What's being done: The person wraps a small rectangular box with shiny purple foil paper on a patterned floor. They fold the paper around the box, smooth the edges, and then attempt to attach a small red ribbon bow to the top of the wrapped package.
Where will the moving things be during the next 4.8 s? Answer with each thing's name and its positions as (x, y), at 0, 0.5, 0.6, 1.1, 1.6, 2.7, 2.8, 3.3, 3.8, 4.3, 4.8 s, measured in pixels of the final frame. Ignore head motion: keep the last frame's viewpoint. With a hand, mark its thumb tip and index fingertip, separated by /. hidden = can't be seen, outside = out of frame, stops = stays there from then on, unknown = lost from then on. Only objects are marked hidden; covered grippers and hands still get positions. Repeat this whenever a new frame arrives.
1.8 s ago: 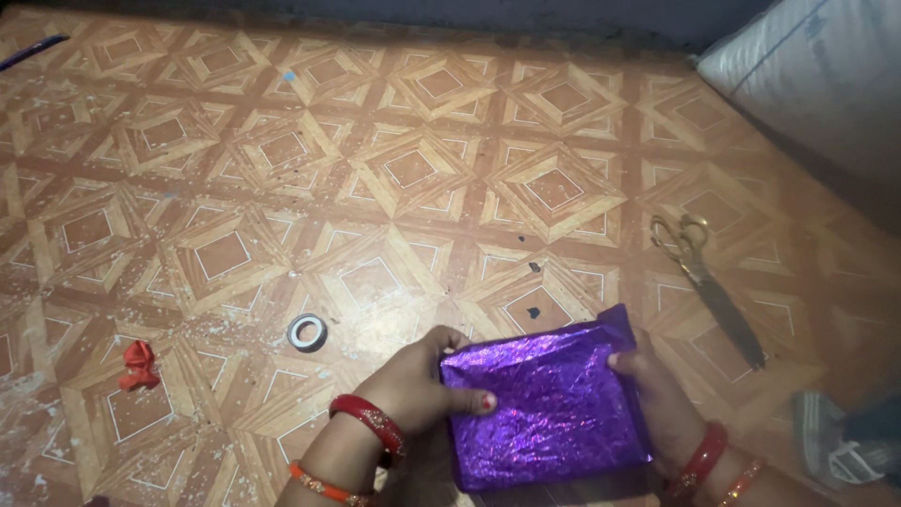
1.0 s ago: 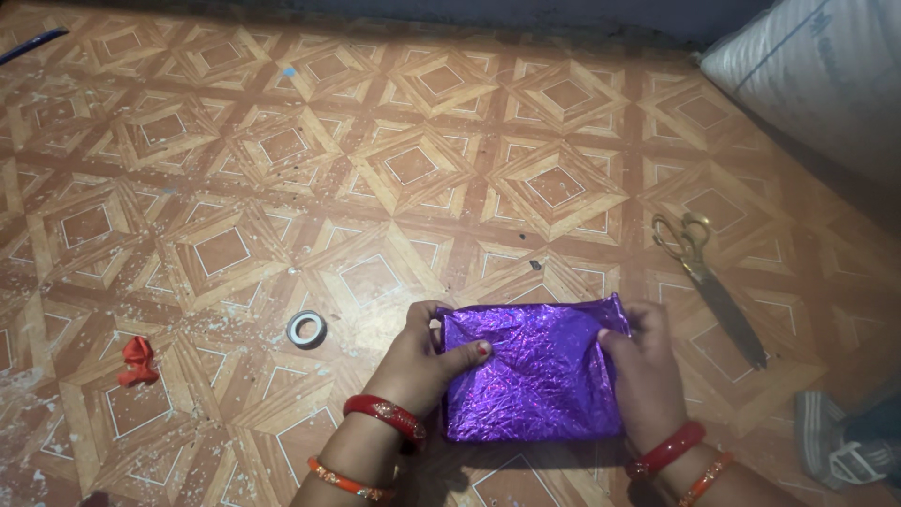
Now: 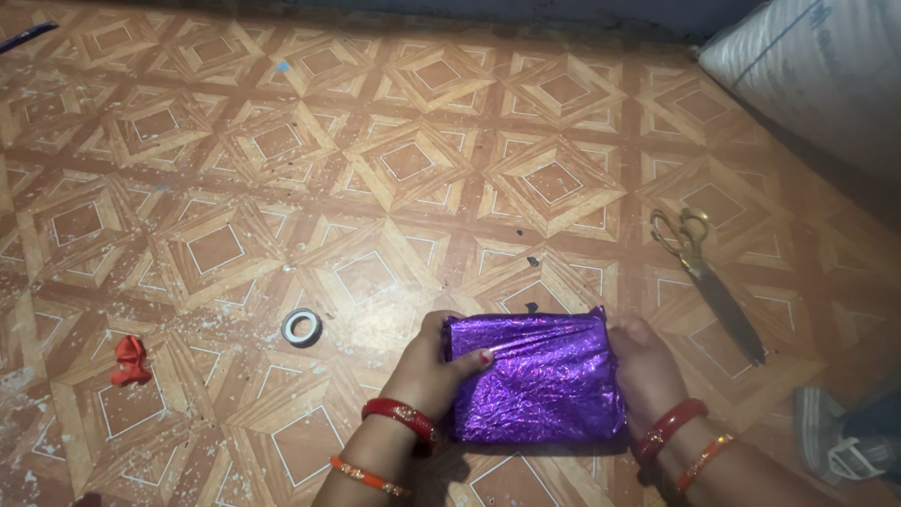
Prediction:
shiny purple foil wrapping paper: (535, 377) (530, 365) (530, 366) (537, 371) (525, 354) (516, 340) (517, 339) (508, 351) (517, 357) stops
small red ribbon bow: (129, 361) (129, 361) (129, 361) (129, 361) (129, 361) (129, 361) (129, 361) (129, 361) (277, 296) (374, 273) (553, 336)
left hand: (487, 355)/(465, 326) (482, 346)/(460, 318) (483, 345)/(460, 315) (492, 342)/(451, 309) (480, 327)/(433, 309) (490, 405)/(440, 300) (490, 401)/(438, 299) (454, 390)/(409, 301) (353, 347)/(295, 301) (404, 316)/(389, 254) (556, 322)/(557, 302)
right hand: (607, 326)/(595, 329) (600, 317)/(586, 316) (595, 321)/(583, 319) (597, 315)/(597, 319) (569, 328)/(586, 307) (564, 328)/(580, 305) (564, 327)/(580, 306) (488, 334)/(492, 305) (339, 331)/(311, 302) (392, 297)/(380, 252) (581, 327)/(584, 313)

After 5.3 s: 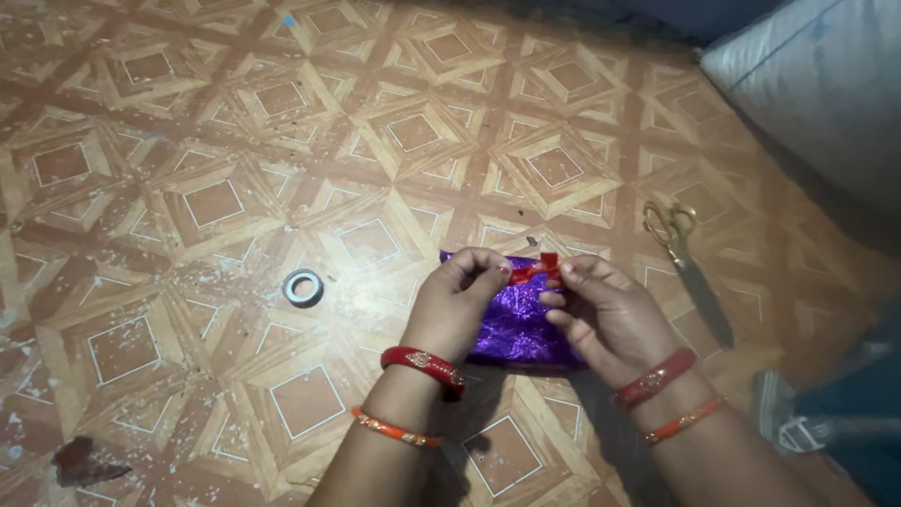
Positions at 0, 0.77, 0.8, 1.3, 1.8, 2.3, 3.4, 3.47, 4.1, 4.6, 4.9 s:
small red ribbon bow: (536, 270) (519, 282) (518, 284) (514, 271) (512, 267) (513, 260) (529, 255) (530, 255) (548, 264) (554, 278) (509, 285)
left hand: (505, 268)/(506, 272) (499, 275)/(501, 270) (497, 278)/(499, 271) (496, 268)/(488, 279) (506, 269)/(510, 283) (504, 272)/(510, 274) (511, 278)/(514, 273) (512, 278)/(515, 276) (516, 277)/(521, 280) (477, 266)/(485, 273) (442, 257)/(446, 267)
right hand: (574, 272)/(570, 269) (546, 289)/(551, 277) (545, 290)/(548, 277) (542, 286)/(547, 276) (535, 292)/(539, 279) (543, 278)/(542, 264) (550, 267)/(544, 264) (547, 269)/(540, 262) (555, 264)/(546, 263) (556, 266)/(559, 272) (504, 305)/(511, 291)

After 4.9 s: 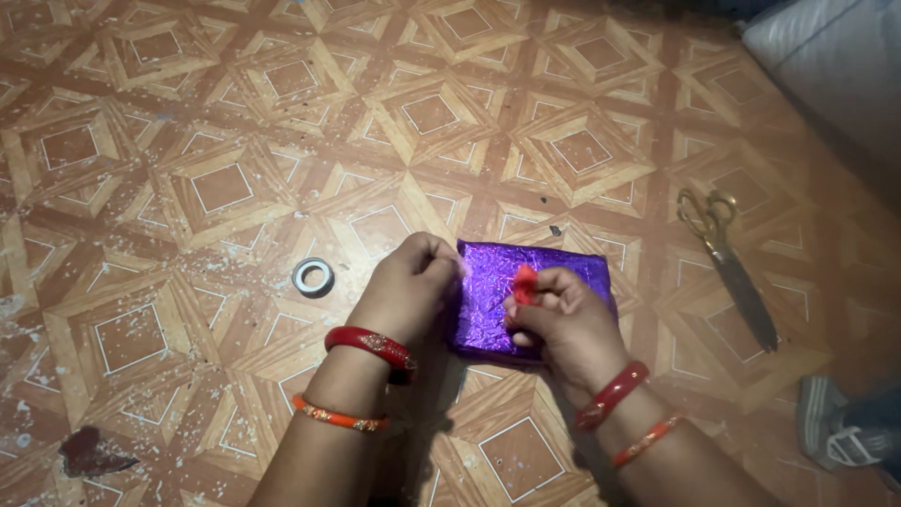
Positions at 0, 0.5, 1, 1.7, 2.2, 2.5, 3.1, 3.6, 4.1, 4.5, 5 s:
small red ribbon bow: (524, 286) (482, 323) (481, 320) (491, 320) (487, 321) (491, 318) (484, 319) stops
left hand: (452, 255)/(457, 265) (454, 273)/(453, 265) (466, 296)/(459, 279) (481, 310)/(466, 299) (474, 315)/(460, 308) (472, 317)/(457, 306) (471, 313)/(456, 293) (467, 306)/(454, 291) (470, 302)/(451, 287) (478, 294)/(461, 276) (456, 277)/(459, 280)
right hand: (517, 305)/(524, 290) (484, 333)/(493, 314) (487, 327)/(489, 288) (490, 326)/(506, 277) (490, 326)/(501, 282) (488, 328)/(498, 285) (490, 324)/(490, 294) (486, 325)/(481, 309) (490, 336)/(478, 316) (490, 337)/(482, 318) (504, 313)/(498, 299)

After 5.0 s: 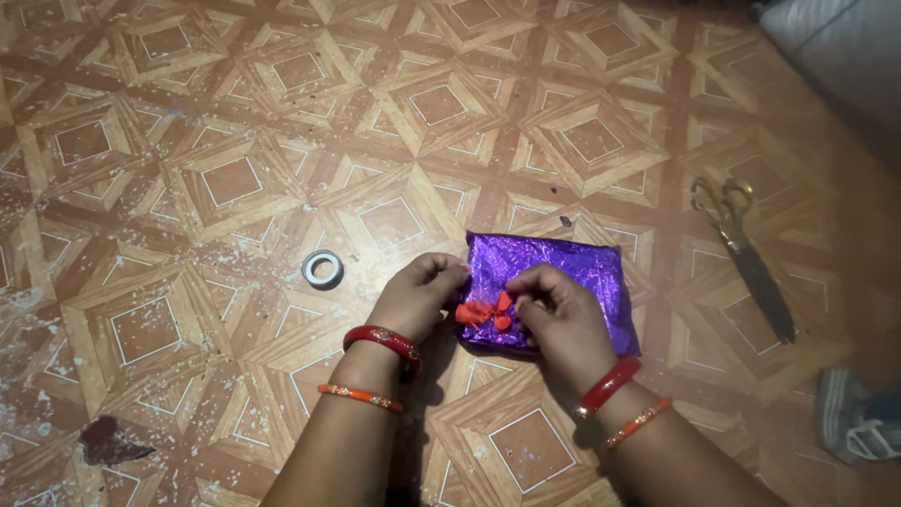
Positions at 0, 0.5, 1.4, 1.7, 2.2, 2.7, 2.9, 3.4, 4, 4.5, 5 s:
small red ribbon bow: (486, 313) (484, 313) (483, 313) (487, 320) (485, 319) (486, 322) (486, 322) (486, 322) (491, 309) (504, 273) (516, 263)
left hand: (463, 271)/(466, 273) (476, 290)/(465, 271) (461, 291)/(451, 301) (464, 318)/(451, 303) (474, 316)/(454, 301) (450, 269)/(444, 282) (448, 246)/(446, 253) (465, 277)/(461, 286) (474, 313)/(470, 294) (493, 280)/(491, 251) (482, 233)/(489, 239)
right hand: (512, 305)/(505, 292) (502, 309)/(499, 296) (504, 319)/(515, 276) (504, 320)/(518, 259) (500, 321)/(511, 262) (526, 285)/(533, 260) (585, 258)/(588, 248) (607, 258)/(614, 246) (503, 321)/(508, 311) (523, 279)/(530, 266) (538, 271)/(552, 256)

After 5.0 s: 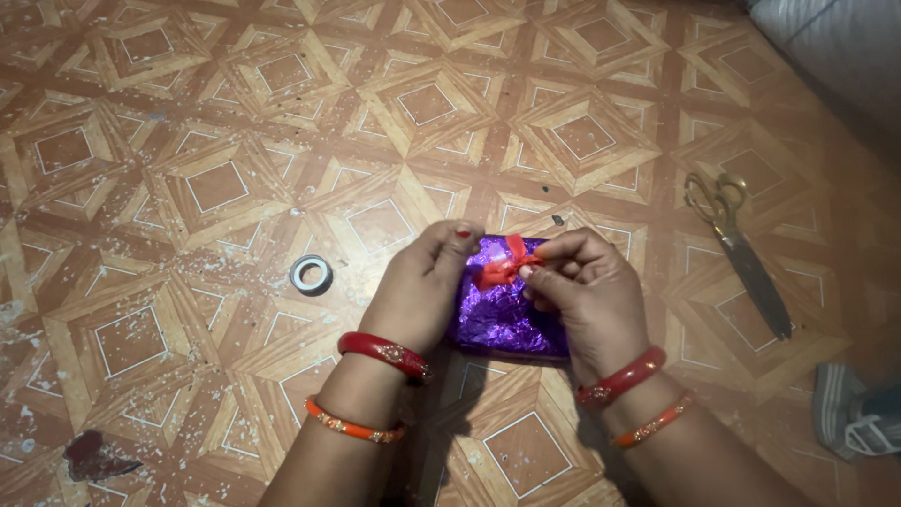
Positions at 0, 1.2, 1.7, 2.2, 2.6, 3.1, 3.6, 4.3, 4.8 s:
shiny purple foil wrapping paper: (532, 299) (532, 299) (532, 299) (532, 299) (532, 299) (533, 295) (559, 257) (535, 296) (543, 303)
small red ribbon bow: (507, 263) (540, 250) (503, 283) (390, 261) (375, 252) (365, 258) stops
left hand: (472, 233)/(480, 239) (416, 240)/(413, 230) (493, 273)/(494, 258) (376, 260)/(374, 253) (371, 258)/(363, 240) (481, 285)/(452, 254) (458, 283)/(454, 244) (440, 281)/(452, 286) (513, 331)/(470, 248)
right hand: (530, 271)/(543, 256) (563, 254)/(570, 245) (515, 280)/(517, 273) (583, 253)/(593, 236) (590, 252)/(599, 238) (596, 257)/(617, 251) (682, 218)/(674, 227) (597, 275)/(606, 246) (587, 298)/(599, 243)

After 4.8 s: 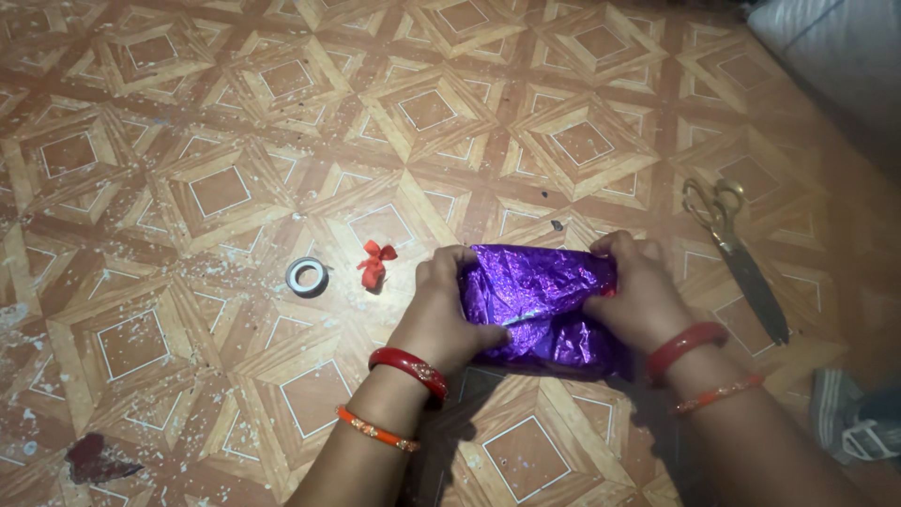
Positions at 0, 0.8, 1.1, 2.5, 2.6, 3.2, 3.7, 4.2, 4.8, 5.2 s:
shiny purple foil wrapping paper: (543, 308) (548, 308) (553, 315) (530, 321) (526, 317) (509, 304) (503, 259) (504, 263) (525, 287) (519, 281)
red and white cardboard box: hidden hidden hidden (540, 303) (537, 310) (537, 275) (553, 265) (556, 279) (536, 268) (536, 268)
left hand: (513, 336)/(471, 253) (517, 297)/(468, 255) (517, 342)/(487, 279) (422, 251)/(411, 237) (415, 250)/(412, 238) (381, 287)/(382, 217) (537, 332)/(511, 296) (534, 382)/(526, 360) (554, 435)/(549, 421) (551, 426)/(543, 400)
right hand: (587, 303)/(599, 248) (586, 304)/(589, 252) (599, 277)/(594, 262) (567, 363)/(576, 246) (574, 389)/(565, 256) (557, 344)/(588, 229) (605, 307)/(635, 270) (612, 345)/(631, 259) (657, 289)/(670, 260) (661, 278)/(668, 246)

